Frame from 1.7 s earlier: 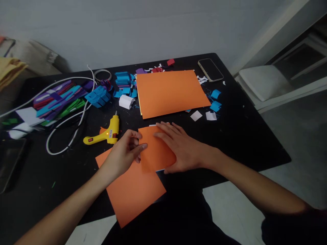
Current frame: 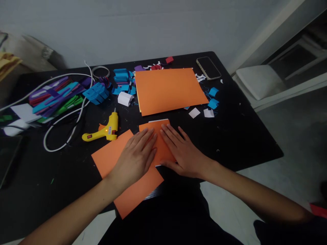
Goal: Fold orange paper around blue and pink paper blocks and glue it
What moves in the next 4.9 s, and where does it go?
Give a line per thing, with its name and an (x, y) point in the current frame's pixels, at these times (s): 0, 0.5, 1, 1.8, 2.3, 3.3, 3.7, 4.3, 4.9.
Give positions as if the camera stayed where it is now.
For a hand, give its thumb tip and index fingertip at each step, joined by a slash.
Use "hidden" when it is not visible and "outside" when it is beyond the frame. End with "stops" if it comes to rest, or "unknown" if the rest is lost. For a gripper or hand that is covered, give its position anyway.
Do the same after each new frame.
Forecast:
folded orange card with blue and pink paper blocks: (158, 143) (158, 143) (158, 143) (158, 144) (157, 144) (167, 135) (148, 145) (147, 152) (146, 149)
left hand: (154, 149)/(158, 136) (155, 152)/(160, 134) (156, 152)/(161, 133) (144, 138)/(138, 133) (137, 134)/(139, 135) (146, 139)/(147, 132) (142, 136)/(143, 130) (145, 135)/(141, 133) (145, 137)/(141, 131)
right hand: (159, 163)/(158, 132) (164, 149)/(161, 128) (165, 148)/(160, 128) (159, 144)/(159, 122) (152, 165)/(154, 138) (177, 147)/(160, 128) (160, 163)/(152, 147) (151, 136)/(152, 137) (148, 138)/(149, 135)

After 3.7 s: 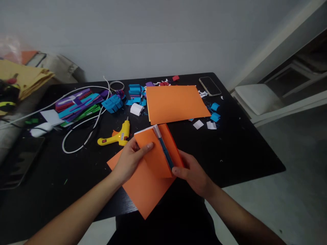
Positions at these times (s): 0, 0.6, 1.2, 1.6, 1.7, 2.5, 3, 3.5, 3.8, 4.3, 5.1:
folded orange card with blue and pink paper blocks: (158, 151) (156, 157) (156, 154) (158, 150) (159, 150) (161, 144) (164, 150) (160, 151) (163, 151) (167, 150) (161, 152)
left hand: (153, 143)/(153, 138) (155, 142)/(150, 140) (156, 143)/(151, 138) (157, 144)/(156, 140) (158, 146)/(157, 141) (154, 145)/(152, 134) (160, 151)/(160, 143) (166, 151)/(156, 151) (168, 151)/(158, 151) (165, 146)/(156, 150) (142, 151)/(137, 145)
right hand: (169, 167)/(161, 153) (161, 143)/(161, 144) (160, 144)/(159, 142) (161, 138)/(166, 139) (163, 139)/(166, 138) (168, 130)/(170, 130) (174, 127)/(165, 137) (163, 143)/(159, 140) (169, 152)/(162, 143) (181, 157)/(171, 142) (195, 145)/(190, 134)

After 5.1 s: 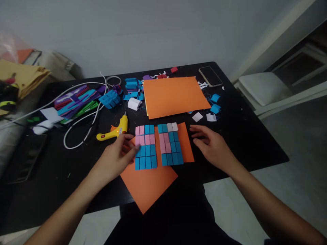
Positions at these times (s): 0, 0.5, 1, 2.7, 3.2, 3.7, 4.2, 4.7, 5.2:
yellow hot glue gun: (119, 131) (120, 131) (119, 129) (120, 130) (121, 130) (127, 134) (135, 136) (140, 132) (145, 132)
left hand: (140, 145)/(135, 140) (115, 137)/(116, 123) (117, 135)/(118, 125) (123, 135)/(125, 132) (125, 136)/(128, 130) (131, 139)/(132, 137) (138, 140)/(140, 141) (144, 136)/(142, 141) (148, 136)/(140, 143)
right hand: (194, 138)/(189, 127) (178, 140)/(169, 135) (161, 145)/(163, 143) (168, 132)/(161, 128) (168, 133)/(157, 123) (165, 133)/(161, 126) (159, 131)/(163, 126) (161, 130)/(163, 125) (163, 130)/(164, 126)

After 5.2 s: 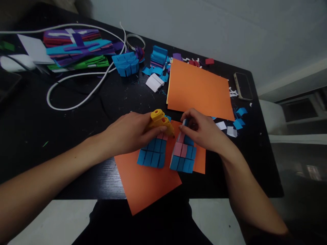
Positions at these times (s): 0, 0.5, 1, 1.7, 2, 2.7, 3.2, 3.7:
yellow hot glue gun: (161, 122) (160, 128) (155, 134) (126, 91) (122, 85) (126, 87) (129, 90) (126, 88)
left hand: (163, 129)/(149, 133) (163, 134)/(150, 137) (156, 143)/(151, 143) (131, 106)/(133, 99) (132, 99)/(132, 92) (134, 101)/(132, 92) (136, 104)/(134, 97) (134, 102)/(131, 94)
right hand: (180, 126)/(182, 122) (180, 127)/(182, 122) (177, 127)/(180, 122) (180, 130)/(178, 123) (172, 149)/(169, 128) (176, 143)/(170, 129) (175, 142)/(170, 130) (182, 143)/(178, 134)

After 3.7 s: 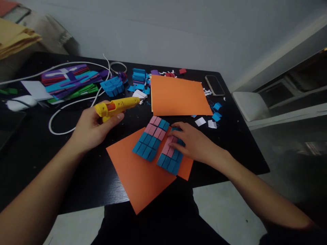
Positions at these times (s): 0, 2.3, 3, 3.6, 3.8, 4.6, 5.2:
folded orange card with blue and pink paper blocks: (162, 146) (152, 154) stops
yellow hot glue gun: (115, 107) (120, 142) (122, 145) (138, 147) (139, 146) (126, 142) (104, 125)
left hand: (123, 116)/(120, 110) (127, 150)/(121, 150) (127, 150)/(120, 151) (140, 152)/(135, 152) (141, 152)/(137, 152) (130, 148)/(119, 149) (108, 130)/(100, 131)
right hand: (171, 143)/(167, 136) (161, 147)/(154, 143) (162, 147)/(156, 140) (163, 146)/(156, 139) (163, 146)/(157, 139) (163, 145)/(157, 138) (163, 147)/(157, 144)

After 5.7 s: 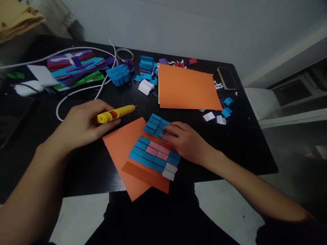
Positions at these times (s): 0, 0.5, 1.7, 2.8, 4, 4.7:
yellow hot glue gun: (113, 115) (119, 111) (118, 114) stops
left hand: (117, 121)/(112, 117) (110, 116)/(116, 107) (160, 154)/(165, 139) (144, 137)/(161, 127) (154, 131)/(158, 128) (152, 131)/(154, 108)
right hand: (171, 138)/(160, 136) (171, 139)/(159, 135) (164, 163)/(162, 138) (166, 147)/(159, 138) (171, 136)/(167, 127) (172, 137)/(167, 125)

